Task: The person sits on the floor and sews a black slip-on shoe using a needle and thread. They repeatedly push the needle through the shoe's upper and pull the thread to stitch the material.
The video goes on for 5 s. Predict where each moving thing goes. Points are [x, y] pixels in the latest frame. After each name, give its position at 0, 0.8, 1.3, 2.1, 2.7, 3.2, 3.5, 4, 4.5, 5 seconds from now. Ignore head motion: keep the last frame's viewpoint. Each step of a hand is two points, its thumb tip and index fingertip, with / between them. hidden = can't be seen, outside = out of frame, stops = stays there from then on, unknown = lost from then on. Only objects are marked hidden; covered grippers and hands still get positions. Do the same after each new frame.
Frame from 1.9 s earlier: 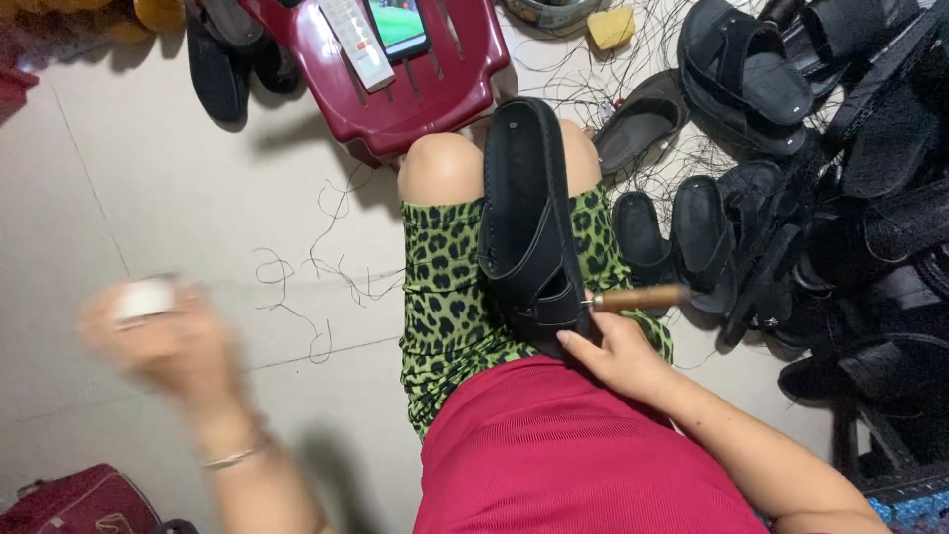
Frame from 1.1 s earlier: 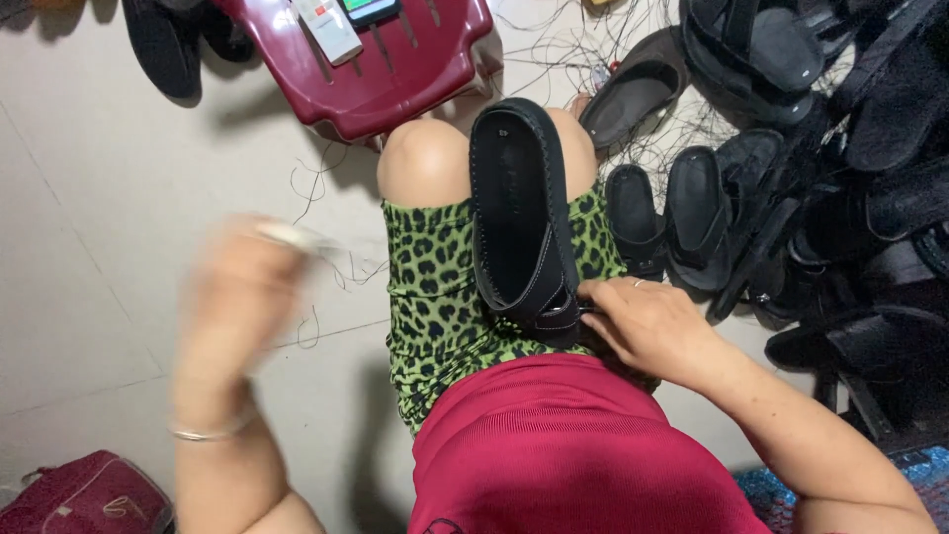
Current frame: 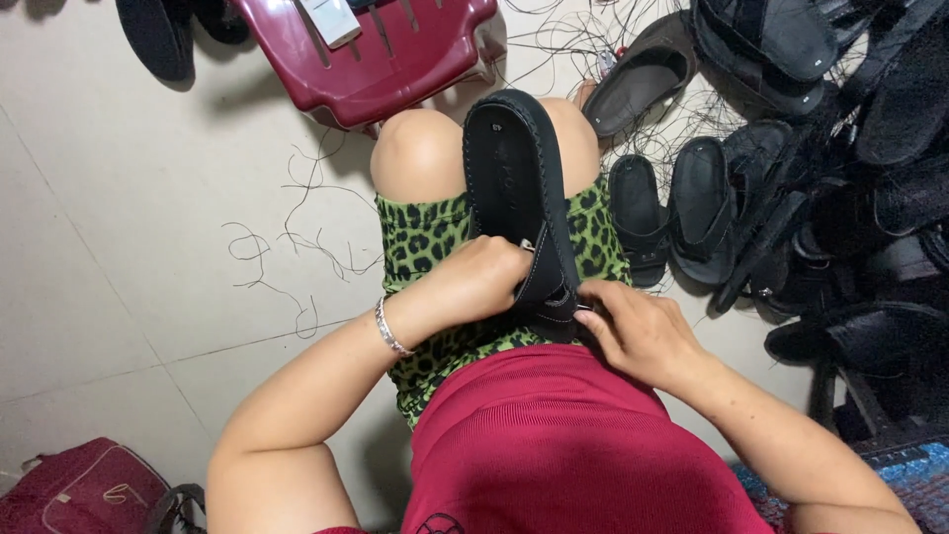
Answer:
wooden-handled sewing awl: [602, 311] [602, 311] [746, 312] [653, 320] hidden hidden hidden [628, 311] [643, 306] [606, 290]
black sewing thread: hidden hidden [642, 309] [512, 287] [425, 273] [435, 262] [423, 261] hidden hidden hidden
left hand: [510, 276]/[508, 283] [536, 285]/[516, 294] [511, 281]/[500, 286] [551, 261]/[530, 269] [384, 270]/[376, 262] [277, 208]/[340, 210] [284, 182]/[327, 201] [576, 354]/[560, 303] [596, 315]/[578, 292] [480, 271]/[480, 244]
right hand: [579, 317]/[579, 291] [574, 318]/[574, 291] [743, 344]/[714, 301] [655, 337]/[641, 330] [936, 163]/[931, 157] [602, 346]/[598, 345] [631, 266]/[626, 310] [628, 323]/[600, 299] [651, 323]/[610, 303] [587, 313]/[587, 280]

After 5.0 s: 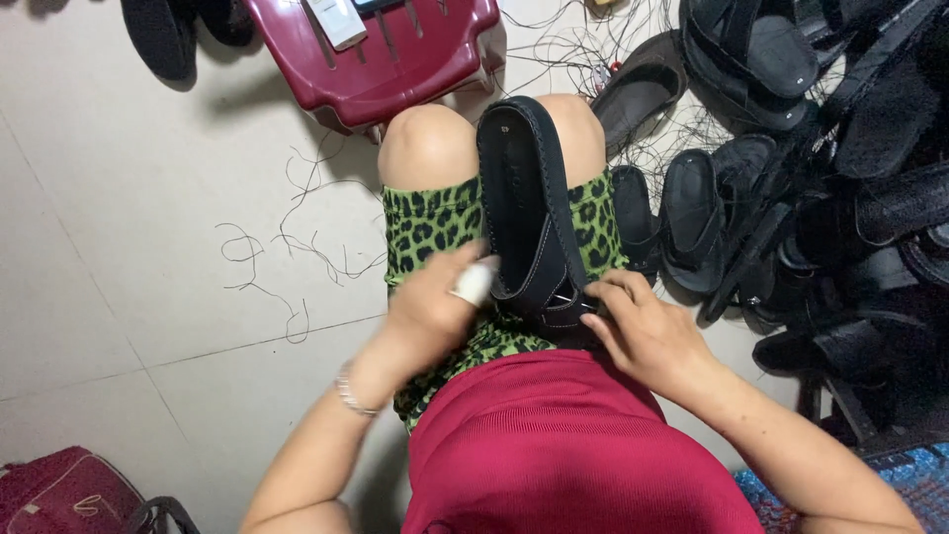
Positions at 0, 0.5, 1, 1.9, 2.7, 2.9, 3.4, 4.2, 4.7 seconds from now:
wooden-handled sewing awl: [608, 301] [604, 304] [609, 311] [608, 309] [600, 309] [603, 312] [606, 313] [605, 313] [744, 318]
left hand: [486, 279]/[485, 252] [531, 254]/[519, 246] [568, 290]/[539, 293] [504, 241]/[497, 232] [492, 302]/[500, 297] [527, 254]/[529, 239] [562, 289]/[532, 293] [555, 287]/[535, 286] [529, 268]/[508, 274]
right hand: [590, 322]/[590, 291] [587, 318]/[587, 291] [584, 321]/[587, 302] [588, 318]/[590, 297] [586, 320]/[587, 299] [587, 321]/[588, 301] [583, 318]/[584, 301] [583, 323]/[585, 298] [718, 345]/[703, 306]

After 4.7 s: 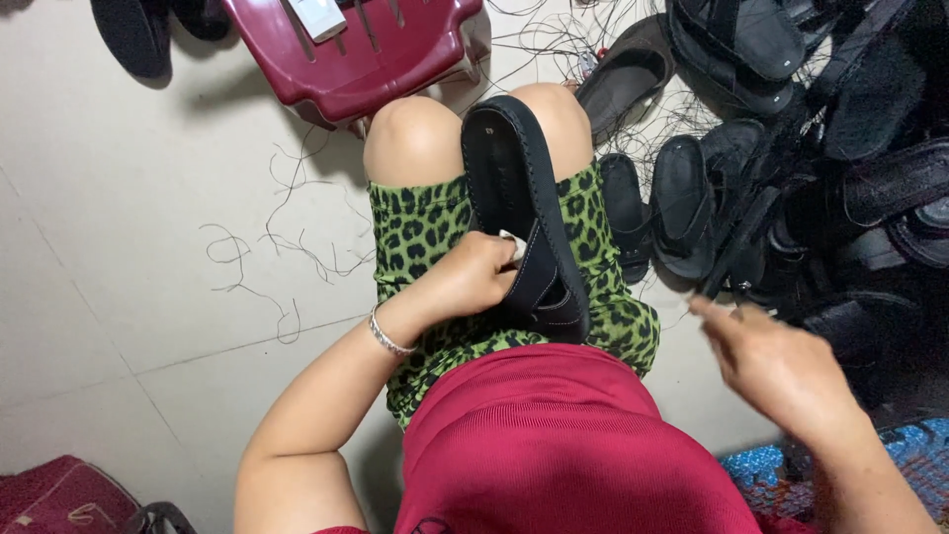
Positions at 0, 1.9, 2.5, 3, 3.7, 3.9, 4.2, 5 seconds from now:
black cross-strap sandal: [525, 217] [519, 248] [519, 248] [519, 248] [532, 237] stops
wooden-handled sewing awl: [733, 314] hidden [642, 370] [702, 291] [625, 339] [625, 340] [621, 344] [595, 325]
black sewing thread: [638, 307] hidden [416, 300] [421, 296] hidden hidden hidden hidden
left hand: [518, 271]/[497, 278] [458, 313]/[425, 272] [263, 259]/[315, 272] [334, 217]/[336, 224] [555, 371]/[533, 283] [556, 371]/[534, 281] [563, 369]/[539, 279] [495, 335]/[481, 301]

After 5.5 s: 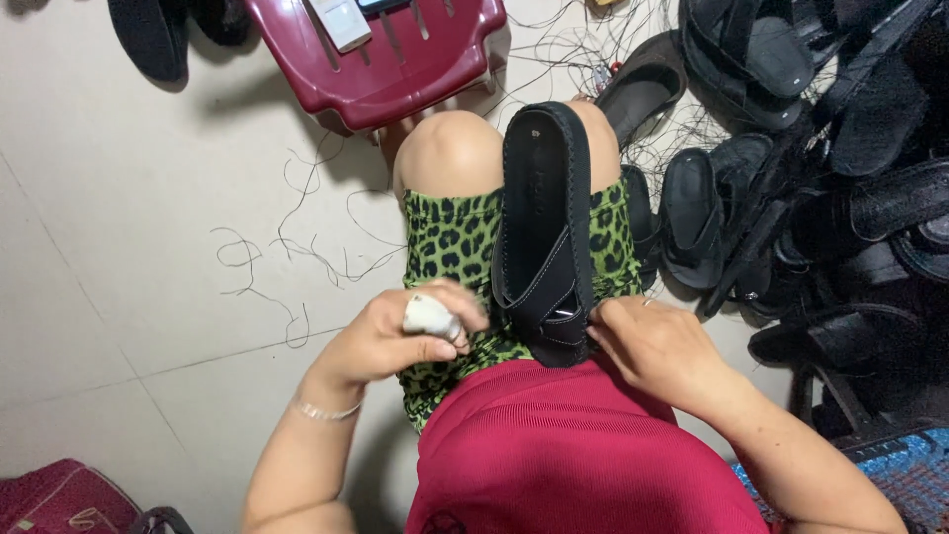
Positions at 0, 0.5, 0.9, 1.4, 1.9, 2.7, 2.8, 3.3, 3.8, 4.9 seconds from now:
wooden-handled sewing awl: [608, 322] [608, 318] [620, 320] [733, 335] [719, 346] [689, 368] [687, 385] hidden hidden [660, 310]
black sewing thread: hidden hidden hidden [634, 313] [611, 329] [611, 334] [610, 339] hidden hidden hidden
left hand: [466, 346]/[469, 337] [545, 277]/[528, 282] [562, 298]/[543, 303] [525, 249]/[515, 246] [490, 215]/[479, 209] [461, 206]/[445, 206] [459, 208]/[443, 208] [485, 259]/[490, 236] [459, 297]/[498, 283] [498, 283]/[469, 260]
right hand: [594, 332]/[603, 323] [595, 332]/[594, 298] [603, 333]/[598, 308] [704, 353]/[682, 316] [645, 361]/[626, 333] [634, 372]/[627, 382] [639, 378]/[635, 390] [723, 233]/[727, 231] [709, 274]/[710, 241] [651, 327]/[629, 289]

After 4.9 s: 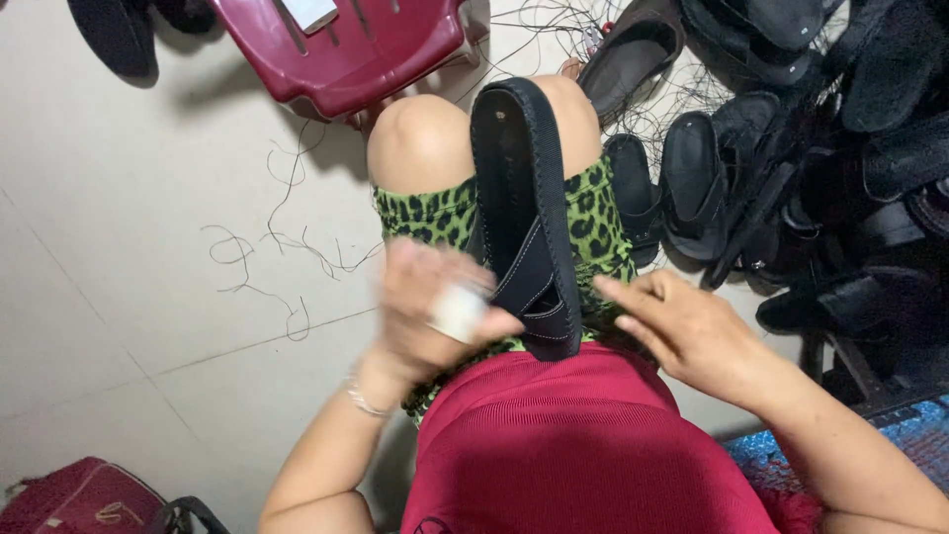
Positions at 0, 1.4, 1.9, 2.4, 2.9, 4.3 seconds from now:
wooden-handled sewing awl: [635, 304] [593, 309] [591, 307] [592, 312] [730, 278] [667, 333]
left hand: [463, 288]/[426, 270] [511, 251]/[511, 242] [424, 345]/[428, 333] [526, 269]/[505, 270] [513, 272]/[510, 276] [396, 202]/[388, 205]
right hand: [626, 322]/[603, 284] [577, 320]/[578, 291] [577, 322]/[579, 293] [575, 324]/[577, 295] [715, 332]/[694, 295] [622, 375]/[627, 326]

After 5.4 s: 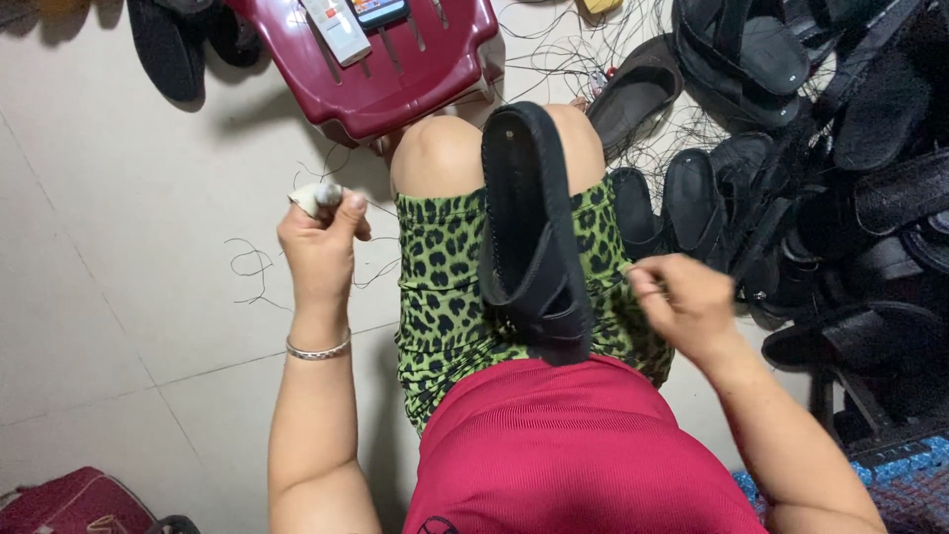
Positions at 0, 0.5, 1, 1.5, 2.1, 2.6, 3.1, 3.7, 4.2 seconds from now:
black cross-strap sandal: [534, 231] [534, 231] [546, 237] [539, 226] [539, 226] [539, 226] [532, 219] [523, 207] [524, 214]
wooden-handled sewing awl: [688, 324] [696, 317] [675, 286] hidden hidden hidden [640, 312] [601, 306] [597, 299]
black sewing thread: [430, 274] [639, 306] [618, 286] [463, 275] [438, 276] hidden hidden hidden hidden
left hand: [363, 192]/[360, 201] [523, 276]/[494, 229] [526, 266]/[494, 280] [445, 288]/[421, 284] [312, 203]/[356, 218] [486, 297]/[415, 231] [591, 352]/[540, 281] [571, 337]/[569, 275] [486, 325]/[493, 305]
right hand: [631, 274]/[632, 274] [661, 301]/[655, 305] [665, 267]/[670, 260] [930, 239]/[948, 221] [658, 315]/[638, 364] [680, 302]/[661, 252] [641, 342]/[595, 312] [607, 322]/[595, 310] [591, 312]/[585, 285]

